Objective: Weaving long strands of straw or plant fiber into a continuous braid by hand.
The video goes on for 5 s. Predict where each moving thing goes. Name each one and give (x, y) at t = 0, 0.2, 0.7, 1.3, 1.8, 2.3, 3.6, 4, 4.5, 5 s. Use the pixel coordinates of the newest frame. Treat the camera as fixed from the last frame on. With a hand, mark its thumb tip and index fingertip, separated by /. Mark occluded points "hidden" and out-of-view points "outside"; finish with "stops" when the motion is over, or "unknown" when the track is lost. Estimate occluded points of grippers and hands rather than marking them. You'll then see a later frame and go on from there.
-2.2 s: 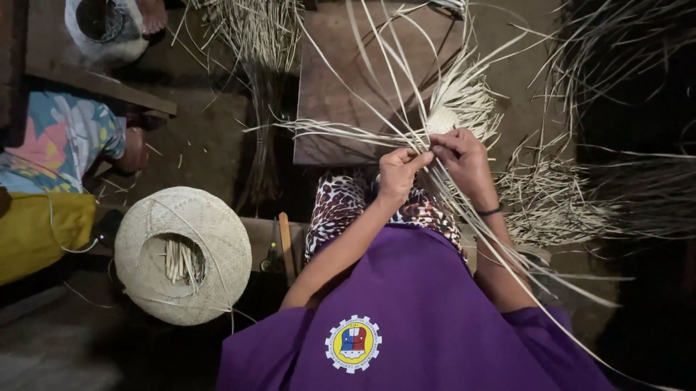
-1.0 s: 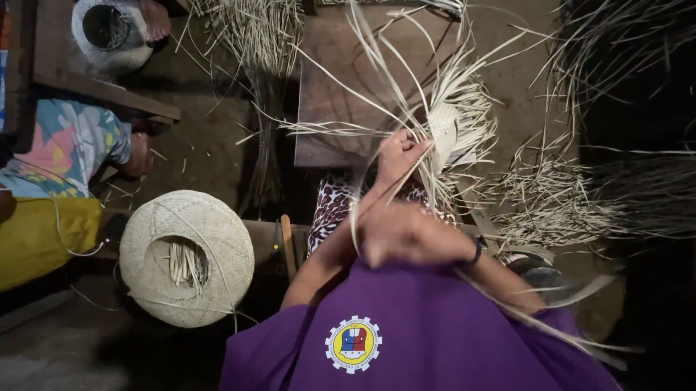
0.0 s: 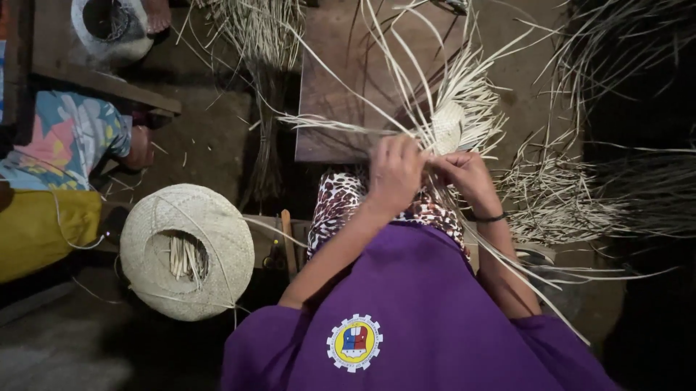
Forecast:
left hand: (431, 154)/(417, 148) (421, 155)/(412, 159) (422, 154)/(421, 155) (421, 157)/(423, 154) (415, 153)/(421, 148) (405, 152)/(409, 150) (422, 151)/(424, 152) (429, 162)/(426, 160) (418, 158)/(431, 152) (419, 150)/(426, 146)
right hand: (429, 159)/(434, 176) (428, 163)/(435, 179) (426, 165)/(431, 177) (439, 146)/(437, 145) (437, 159)/(434, 158) (430, 162)/(433, 157) (438, 164)/(429, 160) (442, 147)/(436, 144) (439, 163)/(432, 151) (432, 157)/(434, 150)

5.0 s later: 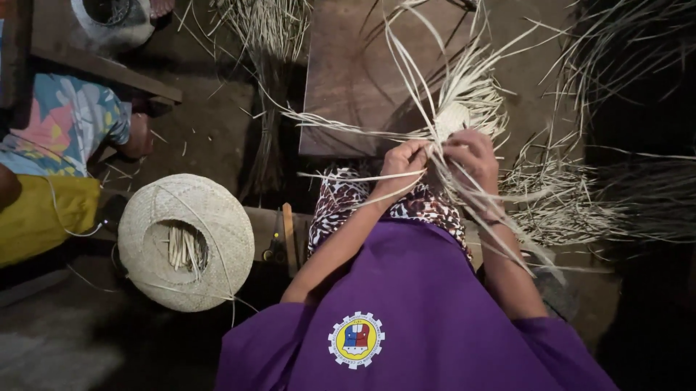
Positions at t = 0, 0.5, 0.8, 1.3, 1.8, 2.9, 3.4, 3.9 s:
left hand: (425, 148)/(432, 145) (426, 152)/(432, 147) (425, 150)/(432, 147) (436, 158)/(439, 148) (435, 145)/(436, 151) (438, 157)/(429, 158) (435, 138)/(427, 149) (453, 156)/(445, 156)
right hand: (439, 156)/(441, 150) (439, 152)/(435, 146) (452, 159)/(441, 154) (452, 140)/(450, 135) (440, 163)/(441, 152) (423, 175)/(428, 161) (650, 158)/(678, 147) (456, 165)/(468, 150)

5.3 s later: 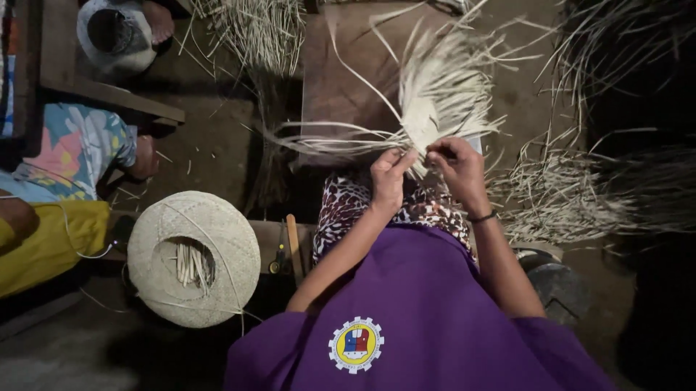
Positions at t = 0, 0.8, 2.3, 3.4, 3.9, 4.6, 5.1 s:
partly woven straw piece with loose strands: (421, 122) (433, 115) (440, 127) (443, 119) (443, 129) (447, 115) (442, 117)
left hand: (420, 149)/(414, 147) (418, 141)/(415, 147) (430, 227)/(424, 230) (422, 151)/(423, 148) (423, 158)/(425, 151) (424, 157)/(426, 154) (421, 150)/(423, 146)
right hand: (426, 155)/(431, 147) (426, 142)/(428, 142) (422, 170)/(425, 177) (444, 160)/(451, 132) (574, 119)/(507, 116) (429, 153)/(438, 149) (433, 155)/(437, 151)

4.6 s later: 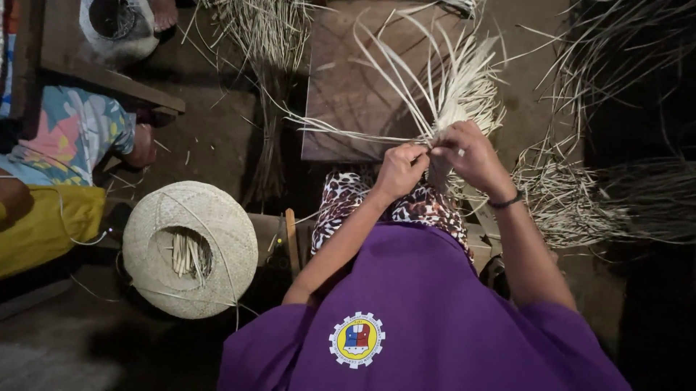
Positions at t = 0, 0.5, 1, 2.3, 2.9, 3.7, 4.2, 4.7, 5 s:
partly woven straw piece with loose strands: (451, 116) (445, 118) (444, 116) (445, 113) (446, 116) (439, 123) (443, 123) (448, 123) (444, 117)
right hand: (432, 153)/(441, 149) (435, 155)/(440, 152) (431, 152)/(435, 150) (432, 144)/(428, 139) (437, 145)/(432, 141) (423, 183)/(430, 152) (442, 167)/(443, 162) (458, 136)/(447, 132) (431, 141)/(423, 136)

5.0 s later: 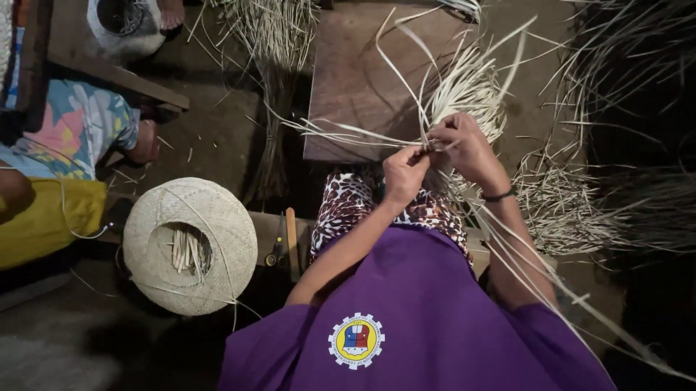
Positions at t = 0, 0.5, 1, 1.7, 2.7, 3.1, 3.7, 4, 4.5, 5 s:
partly woven straw piece with loose strands: (449, 119) (448, 120) (449, 129) (452, 135) (457, 125) (454, 130) (447, 127) (450, 122) (453, 135) (452, 130)
left hand: (428, 154)/(425, 149) (428, 147)/(423, 142) (421, 144)/(413, 140) (430, 149)/(428, 155) (432, 164)/(433, 167) (428, 160)/(431, 154) (425, 158)/(424, 156) (428, 162)/(433, 155) (431, 165)/(433, 157) (430, 154)/(432, 161)
right hand: (436, 143)/(428, 138) (442, 148)/(441, 142) (401, 212)/(403, 190) (429, 182)/(439, 179) (449, 155)/(443, 149) (441, 169)/(442, 166) (439, 164)/(435, 162) (432, 152)/(433, 150) (466, 143)/(467, 141) (441, 168)/(438, 163)

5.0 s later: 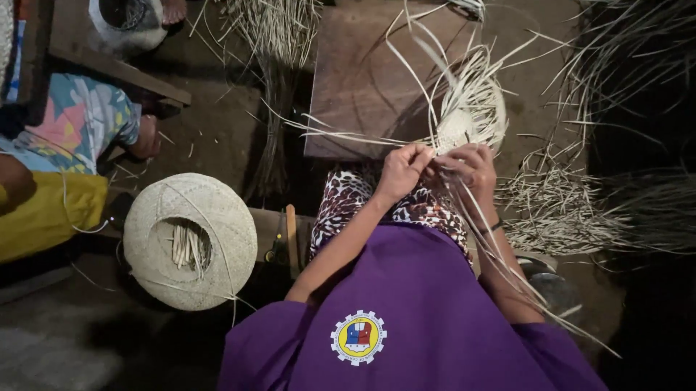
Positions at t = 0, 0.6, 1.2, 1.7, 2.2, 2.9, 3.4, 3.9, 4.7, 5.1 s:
right hand: (443, 167)/(440, 162) (452, 153)/(451, 156) (443, 152)/(446, 149) (445, 149)/(444, 146) (455, 147)/(458, 145) (443, 158)/(433, 154) (474, 162)/(455, 157) (579, 346)/(514, 348) (444, 181)/(449, 171) (438, 184)/(441, 177)

